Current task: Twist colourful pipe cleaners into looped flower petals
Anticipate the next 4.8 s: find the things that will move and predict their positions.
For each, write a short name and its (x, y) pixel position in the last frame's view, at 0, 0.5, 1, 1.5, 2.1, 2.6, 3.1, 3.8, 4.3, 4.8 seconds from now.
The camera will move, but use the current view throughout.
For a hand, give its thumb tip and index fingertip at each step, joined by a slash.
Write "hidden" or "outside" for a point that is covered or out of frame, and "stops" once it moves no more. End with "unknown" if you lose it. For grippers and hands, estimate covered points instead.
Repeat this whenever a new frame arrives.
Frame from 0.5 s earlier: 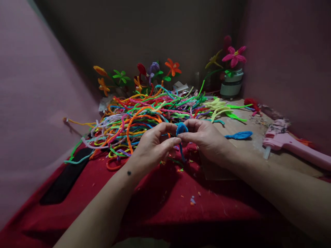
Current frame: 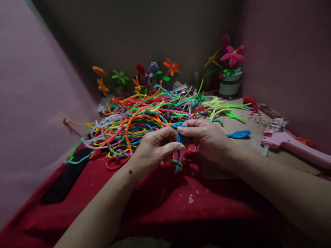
blue pipe cleaner petal: (179, 141) (178, 138) (177, 134) (174, 140) (174, 135) (173, 133) (175, 135) (171, 133) (176, 144) (182, 149)
left hand: (185, 146)/(180, 145) (184, 144)/(177, 152) (182, 141)/(180, 146) (176, 133)/(174, 134) (179, 135)/(177, 140) (176, 135)/(175, 138) (175, 138)/(176, 143) (177, 134)/(173, 138) (176, 141)/(177, 141) (176, 149)/(175, 152)
right hand: (177, 130)/(185, 135) (178, 126)/(186, 135) (180, 122)/(180, 133) (173, 142)/(179, 148) (179, 139)/(180, 145) (180, 139)/(179, 144) (182, 140)/(180, 141) (176, 142)/(178, 145) (180, 147)/(180, 148) (182, 150)/(183, 151)

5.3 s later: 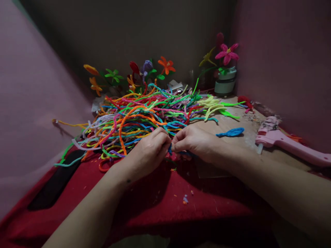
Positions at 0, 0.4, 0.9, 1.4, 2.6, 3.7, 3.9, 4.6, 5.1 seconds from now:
blue pipe cleaner petal: (172, 150) (170, 150) (171, 152) (168, 133) (165, 138) (168, 142) stops
left hand: (169, 144)/(172, 148) (166, 146)/(173, 149) (165, 148)/(167, 151) (166, 132)/(165, 127) (170, 153)/(165, 158) (172, 135)/(168, 141) (168, 132)/(164, 139) (169, 132)/(166, 140) (169, 132)/(164, 143)
right hand: (175, 151)/(176, 152) (177, 150)/(178, 152) (175, 152)/(177, 156) (173, 139)/(176, 140) (168, 144)/(172, 148) (166, 146)/(176, 145) (169, 140)/(170, 146) (168, 144)/(170, 145) (168, 141)/(172, 150)

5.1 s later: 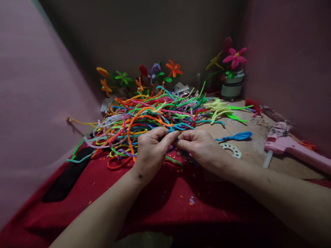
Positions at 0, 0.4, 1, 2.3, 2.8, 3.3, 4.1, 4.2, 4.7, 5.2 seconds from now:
blue pipe cleaner petal: (176, 143) (174, 132) (175, 140) (176, 135) (179, 137) (182, 128) (182, 131) (183, 130) (187, 124) (183, 127)
left hand: (177, 134)/(172, 144) (179, 134)/(179, 135) (177, 135)/(175, 142) (176, 126)/(174, 132) (178, 136)/(177, 144) (183, 132)/(182, 136) (178, 139)/(176, 148) (178, 138)/(177, 145) (187, 135)/(184, 139) (179, 131)/(180, 132)
right hand: (176, 142)/(179, 151) (175, 140)/(180, 149) (174, 144)/(179, 152) (176, 141)/(186, 146) (176, 142)/(182, 148) (180, 131)/(185, 138) (179, 134)/(189, 141) (179, 133)/(189, 138) (184, 126)/(189, 130) (181, 132)/(183, 135)

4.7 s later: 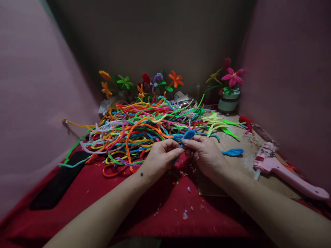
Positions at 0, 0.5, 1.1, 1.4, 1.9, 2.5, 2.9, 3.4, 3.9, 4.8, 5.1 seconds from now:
blue pipe cleaner petal: (186, 139) (182, 142) (186, 140) (183, 141) (183, 143) (184, 141) (181, 144) (180, 145) (183, 140) (182, 142) (185, 141)
left hand: (186, 150)/(182, 153) (178, 146)/(179, 146) (178, 150)/(185, 147) (181, 147)/(181, 152) (180, 150)/(177, 157) (178, 147)/(180, 153) (178, 151)/(181, 163) (177, 154)/(172, 161) (175, 147)/(176, 155) (181, 152)/(176, 159) (186, 152)/(179, 164)
right hand: (183, 142)/(187, 145) (180, 147)/(181, 150) (181, 142)/(182, 143) (180, 144)/(180, 145) (181, 146)/(180, 148) (183, 142)/(181, 146) (180, 147)/(181, 147) (177, 150)/(177, 151) (180, 144)/(179, 146) (179, 146)/(180, 146) (184, 143)/(185, 146)

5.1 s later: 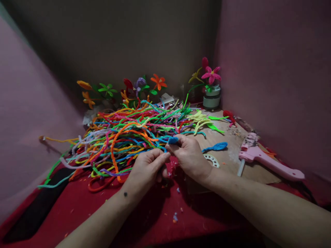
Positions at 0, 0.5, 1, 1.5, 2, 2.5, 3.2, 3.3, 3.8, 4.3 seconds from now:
blue pipe cleaner petal: (171, 143) (160, 126) (199, 137) (204, 135) (195, 136) stops
blue pipe cleaner petal: (217, 147) (217, 147) (217, 147) (215, 139) (199, 137) stops
long blue pipe cleaner: hidden hidden hidden hidden hidden hidden (148, 161) (152, 165) (189, 183) (150, 174)
left hand: (170, 154)/(165, 167) (159, 140)/(158, 144) (191, 134)/(189, 138) (202, 142)/(202, 145) (166, 131)/(166, 132) (134, 156)/(135, 157) (140, 165)/(141, 168) (146, 168)/(148, 170) (137, 156)/(143, 138) (155, 175)/(159, 146)
right hand: (168, 145)/(169, 148) (170, 135)/(170, 147) (156, 218)/(172, 207) (161, 228)/(175, 215) (158, 218)/(174, 207) (155, 164)/(167, 178) (151, 170)/(150, 177) (155, 160)/(153, 170) (173, 164)/(183, 179) (172, 133)/(170, 131)

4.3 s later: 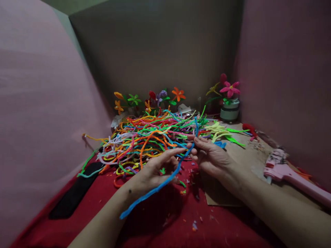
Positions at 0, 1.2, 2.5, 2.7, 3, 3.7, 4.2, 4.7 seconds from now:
long blue pipe cleaner: (173, 175) (168, 149) (168, 146) (164, 143) (150, 138) (158, 139) (162, 133) (176, 139)
left hand: (178, 176)/(182, 150) (131, 137)/(136, 133) (191, 174)/(192, 147) (159, 140)/(164, 140) (125, 123)/(127, 125) (115, 131)/(112, 132) (145, 136)/(148, 134) (173, 140)/(173, 150)
right hand: (194, 140)/(191, 138) (201, 131)/(196, 132) (216, 118)/(218, 120) (204, 124)/(201, 123) (192, 130)/(191, 128) (204, 115)/(207, 111) (208, 112)/(210, 110) (205, 117)/(207, 115)

